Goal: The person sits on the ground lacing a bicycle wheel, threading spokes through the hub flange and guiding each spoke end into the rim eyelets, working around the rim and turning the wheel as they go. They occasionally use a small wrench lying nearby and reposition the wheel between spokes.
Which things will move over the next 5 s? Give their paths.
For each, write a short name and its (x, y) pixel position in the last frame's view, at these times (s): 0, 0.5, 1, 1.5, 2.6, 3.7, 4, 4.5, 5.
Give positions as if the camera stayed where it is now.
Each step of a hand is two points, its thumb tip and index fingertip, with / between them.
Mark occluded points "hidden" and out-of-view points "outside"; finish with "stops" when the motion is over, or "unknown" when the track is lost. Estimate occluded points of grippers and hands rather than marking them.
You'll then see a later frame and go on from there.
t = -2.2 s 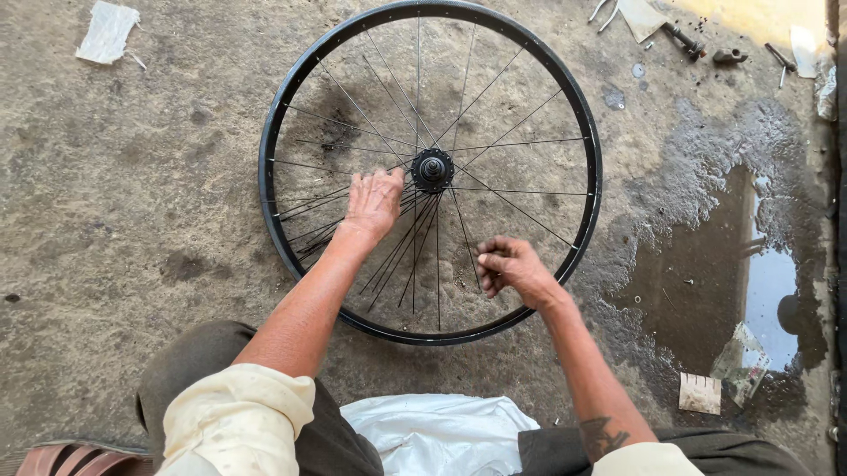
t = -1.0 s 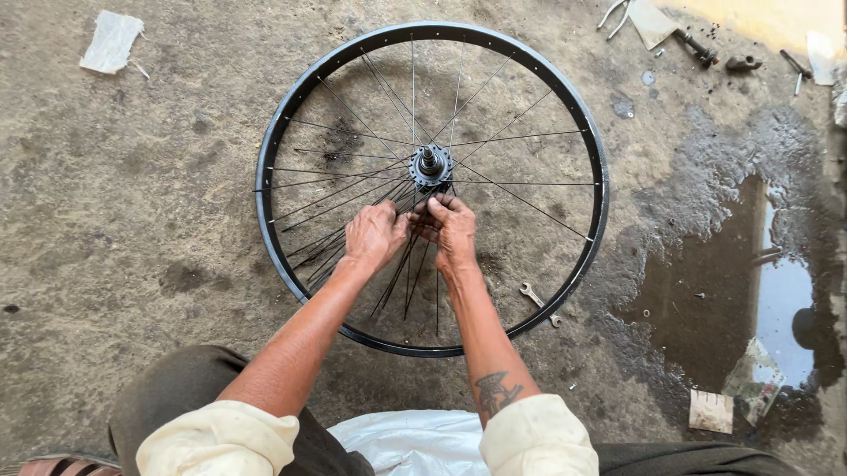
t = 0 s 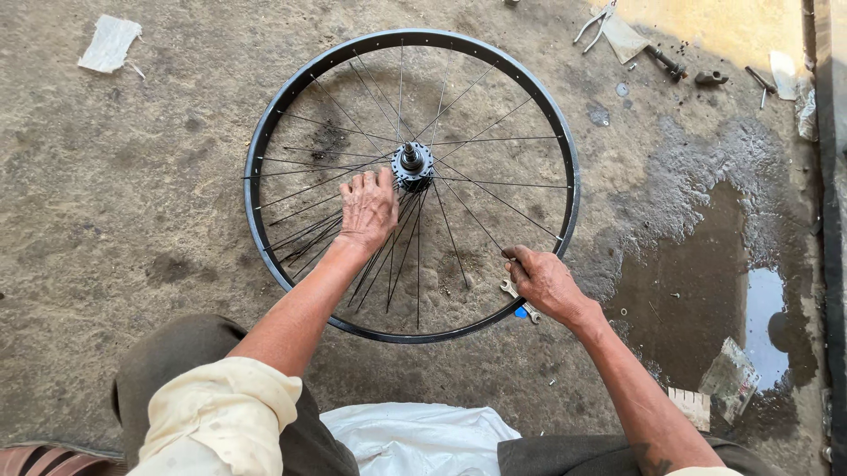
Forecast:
left hand: (394, 192)/(385, 176) (437, 228)/(438, 236) (489, 255)/(483, 248) (506, 261)/(513, 261) (516, 256)/(522, 265) (472, 237)/(472, 249) (489, 249)/(488, 259) (508, 250)/(512, 260) (526, 252)/(530, 267)
right hand: (507, 264)/(507, 255) (505, 264)/(508, 263) (497, 286)/(500, 281) (532, 282)/(524, 278) (572, 236)/(585, 221) (567, 472)/(566, 461) (561, 467)/(565, 460) (554, 462)/(556, 457) (558, 433)/(556, 432)

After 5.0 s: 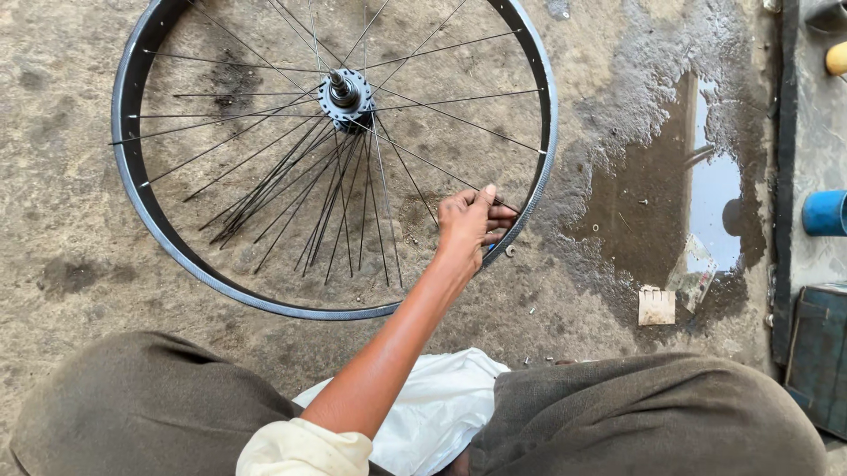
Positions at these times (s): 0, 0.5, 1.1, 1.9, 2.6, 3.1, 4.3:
black bicycle wheel with hub and spokes: (343, 112) (342, 112) (342, 109) (392, 119) (342, 110) (341, 111) (385, 121)
left hand: (490, 186)/(496, 202) (483, 187)/(490, 200) (466, 186)/(472, 199) (442, 169)/(441, 181) (461, 187)/(467, 199) (472, 186)/(478, 199) (453, 149)/(450, 158)
right hand: (539, 355)/(537, 353) (581, 261)/(574, 251) (531, 230)/(530, 218) (492, 211)/(500, 203) (502, 224)/(504, 219) (508, 223)/(509, 219) (489, 186)/(496, 182)

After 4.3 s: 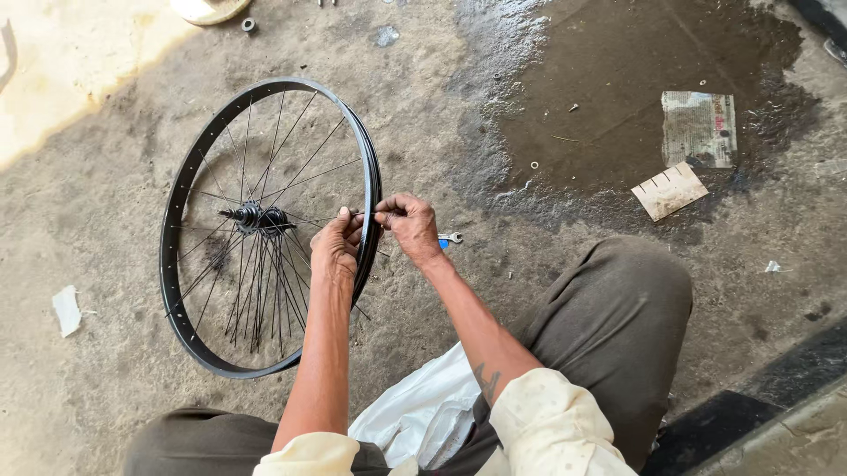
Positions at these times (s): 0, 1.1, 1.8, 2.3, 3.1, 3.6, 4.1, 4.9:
left hand: (345, 199)/(352, 205) (370, 194)/(373, 205) (384, 195)/(389, 204) (376, 201)/(370, 208) (400, 196)/(406, 205) (404, 191)/(407, 197) (404, 195)/(408, 206) (408, 203)/(414, 211)
right hand: (369, 209)/(371, 204) (393, 210)/(396, 208) (407, 208)/(413, 206) (410, 205)/(413, 203) (412, 206)/(415, 204) (413, 201)/(417, 200) (412, 206)/(414, 202) (420, 215)/(419, 206)

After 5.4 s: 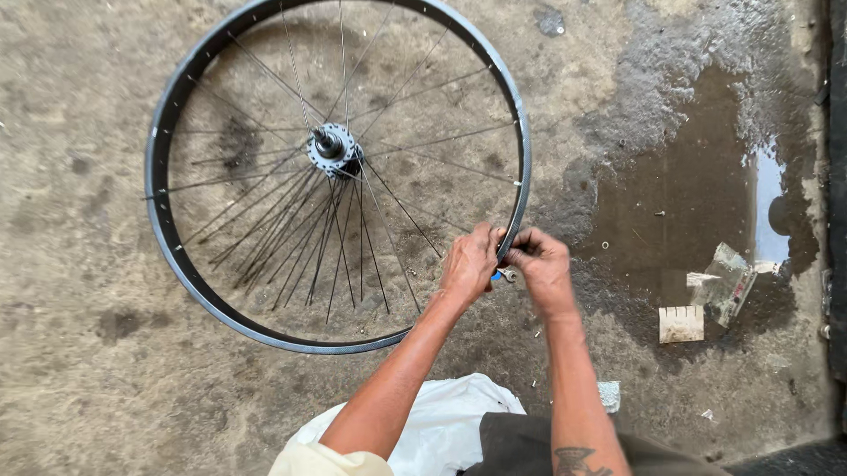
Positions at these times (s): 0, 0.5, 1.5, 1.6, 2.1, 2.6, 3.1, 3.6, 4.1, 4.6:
black bicycle wheel with hub and spokes: (337, 160) (338, 149) (322, 153) (321, 152) (336, 154) (336, 151) (335, 145) (332, 163) (336, 163) (341, 152)
left hand: (498, 234)/(492, 238) (499, 214)/(495, 224) (473, 221)/(470, 227) (471, 216)/(466, 228) (463, 218)/(456, 208) (411, 232)/(408, 230) (423, 223)/(424, 226) (445, 243)/(449, 248) (459, 250)/(465, 254) (454, 253)/(458, 255)
right hand: (505, 252)/(508, 245) (515, 237)/(510, 235) (556, 329)/(554, 320) (559, 345)/(558, 338) (527, 326)/(532, 320) (496, 259)/(496, 252) (501, 245)/(501, 240) (511, 237)/(512, 231) (521, 238)/(521, 233) (528, 313)/(522, 306)

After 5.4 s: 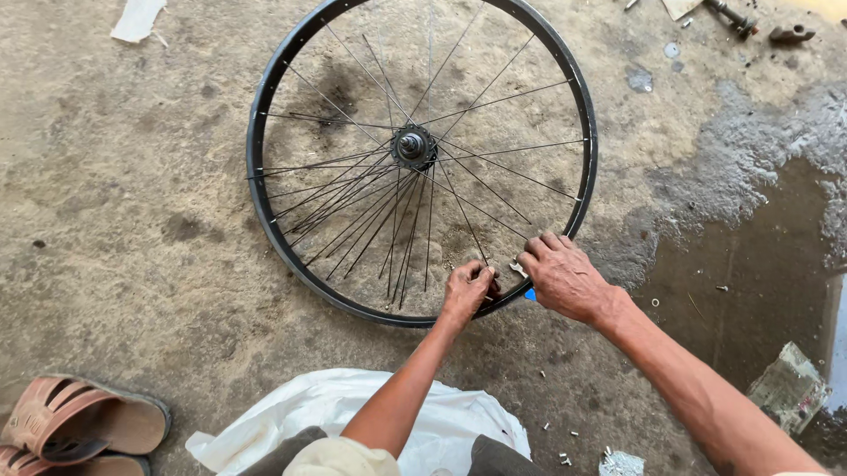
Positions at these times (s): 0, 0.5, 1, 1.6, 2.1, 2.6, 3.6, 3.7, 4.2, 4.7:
black bicycle wheel with hub and spokes: (418, 151) (422, 156) (424, 156) (425, 157) (414, 189) (410, 199) (425, 203) (423, 202) (425, 200) (427, 195)
left hand: (495, 265)/(500, 275) (417, 210)/(404, 216) (353, 215)/(337, 197) (374, 195)/(359, 166) (365, 202)/(348, 187) (345, 230)/(340, 212) (273, 119)/(265, 137) (266, 124)/(255, 128) (275, 144)/(266, 140) (273, 159)/(265, 148)
right hand: (538, 277)/(531, 264) (539, 293)/(527, 273) (464, 286)/(463, 268) (417, 182)/(411, 177) (413, 210)/(408, 204) (402, 250)/(403, 245) (398, 43)/(405, 26) (405, 46)/(402, 33) (367, 49)/(366, 39) (321, 119)/(298, 103)

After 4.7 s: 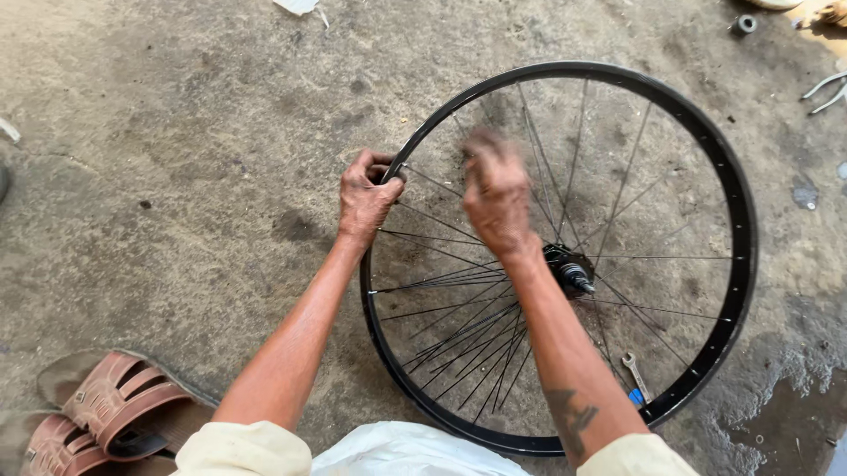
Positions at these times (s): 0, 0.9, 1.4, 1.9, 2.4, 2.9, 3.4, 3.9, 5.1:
black bicycle wheel with hub and spokes: (561, 264) (567, 266) (554, 267) (535, 267) (534, 269) (533, 273) (519, 275) stops
left hand: (401, 176)/(395, 161) (407, 168)/(403, 162) (400, 169)/(387, 158) (388, 170)/(371, 163) (374, 187)/(358, 183) (544, 82)/(543, 37) (630, 104)/(619, 92) (616, 92)/(649, 88) (577, 81)/(540, 77)
right hand: (478, 156)/(463, 133) (486, 168)/(480, 146) (428, 288)/(421, 248) (714, 204)/(706, 198) (694, 196)/(703, 184) (660, 159)/(661, 144) (645, 167)/(651, 151) (622, 126)/(625, 112) (679, 263)/(696, 257)

